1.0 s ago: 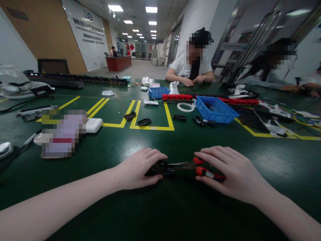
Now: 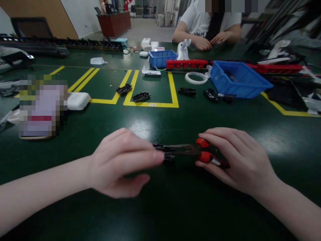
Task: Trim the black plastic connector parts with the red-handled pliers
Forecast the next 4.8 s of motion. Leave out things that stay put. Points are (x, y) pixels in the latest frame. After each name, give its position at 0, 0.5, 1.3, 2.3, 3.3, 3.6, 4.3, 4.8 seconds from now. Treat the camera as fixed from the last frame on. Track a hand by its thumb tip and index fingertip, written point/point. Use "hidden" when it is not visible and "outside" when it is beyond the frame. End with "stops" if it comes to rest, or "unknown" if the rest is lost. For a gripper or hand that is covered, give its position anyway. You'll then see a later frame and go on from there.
red-handled pliers: (203, 150) (199, 155) (197, 162) (198, 160) (198, 162) (198, 157) (201, 137) (205, 136)
black plastic connector: (162, 152) (160, 154) (161, 157) (161, 156) (166, 165) (163, 163) (159, 150) (159, 149)
left hand: (147, 165)/(162, 147) (153, 158)/(163, 146) (154, 172)/(159, 162) (155, 173)/(159, 161) (167, 182)/(182, 159) (167, 177)/(179, 155) (162, 164)/(158, 156) (155, 159)/(156, 154)
right hand: (197, 159)/(200, 137) (196, 166)/(193, 143) (203, 162)/(189, 150) (195, 171)/(197, 151) (194, 170)/(194, 151) (195, 163)/(193, 145) (199, 145)/(200, 132) (217, 150)/(213, 123)

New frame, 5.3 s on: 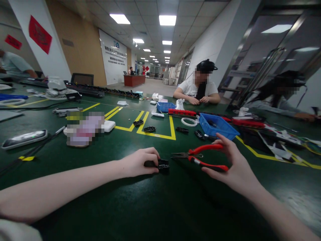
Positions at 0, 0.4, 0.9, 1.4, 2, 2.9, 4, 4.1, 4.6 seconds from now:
red-handled pliers: (195, 157) (188, 160) (189, 158) (191, 158) (194, 160) (190, 170) (189, 172) stops
black plastic connector: (160, 165) (161, 167) (161, 165) (161, 166) (160, 163) (157, 171) stops
left hand: (157, 171)/(156, 168) (157, 171)/(158, 169) (159, 172)/(164, 160) (160, 174)/(158, 164) (161, 169)/(161, 162) (163, 182)/(155, 170) (162, 185)/(157, 170) stops
right hand: (203, 163)/(214, 134) (195, 165)/(203, 149) (198, 155)/(202, 148) (194, 158)/(201, 148) (196, 161)/(202, 150) (197, 168)/(205, 155) (197, 166)/(201, 156) (196, 166)/(200, 156) (196, 171)/(203, 158)

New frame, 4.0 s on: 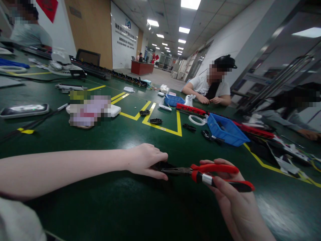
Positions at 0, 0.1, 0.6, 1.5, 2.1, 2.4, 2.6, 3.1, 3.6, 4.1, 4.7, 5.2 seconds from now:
right hand: (212, 169)/(215, 159) (211, 169)/(214, 159) (212, 175)/(219, 162) (212, 171)/(217, 161) (214, 171)/(216, 160) (213, 174)/(219, 161) (213, 176)/(220, 163) (212, 171)/(217, 161) (213, 178)/(222, 164) (214, 171)/(218, 160) (214, 171)/(219, 161) (213, 169)/(216, 159)

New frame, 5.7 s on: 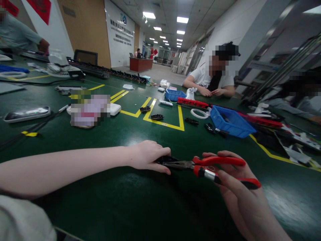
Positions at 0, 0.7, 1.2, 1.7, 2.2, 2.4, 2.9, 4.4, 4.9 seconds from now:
right hand: (216, 164)/(219, 153) (216, 163)/(219, 152) (217, 163)/(221, 153) (217, 168)/(223, 153) (216, 162)/(219, 152) (216, 163)/(220, 152) (218, 162)/(220, 152) (213, 171)/(221, 155) (215, 160)/(215, 152)

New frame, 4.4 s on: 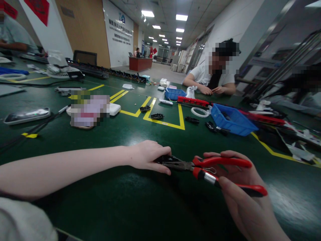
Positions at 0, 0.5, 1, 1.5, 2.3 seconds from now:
red-handled pliers: (202, 169) (203, 165) (201, 166) (203, 166) (207, 163)
right hand: (214, 170)/(223, 154) (216, 159)/(217, 151) (212, 157)/(213, 151) (215, 157)/(215, 149) (221, 157)/(221, 148)

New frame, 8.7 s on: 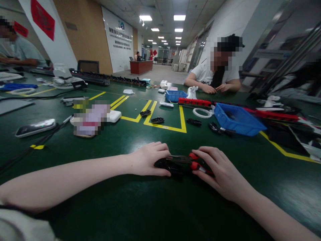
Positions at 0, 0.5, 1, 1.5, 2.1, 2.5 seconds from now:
red-handled pliers: (195, 162) (195, 166) (196, 170) (195, 170) (197, 175) (197, 176)
left hand: (170, 176)/(169, 161) (170, 175)/(172, 160) (170, 174)/(171, 162) (169, 178)/(169, 162) (167, 191)/(183, 152) (162, 184)/(180, 167)
right hand: (196, 168)/(193, 151) (194, 171)/(193, 157) (195, 174)/(193, 160) (194, 174)/(192, 158) (197, 174)/(194, 160) (196, 175)/(194, 161)

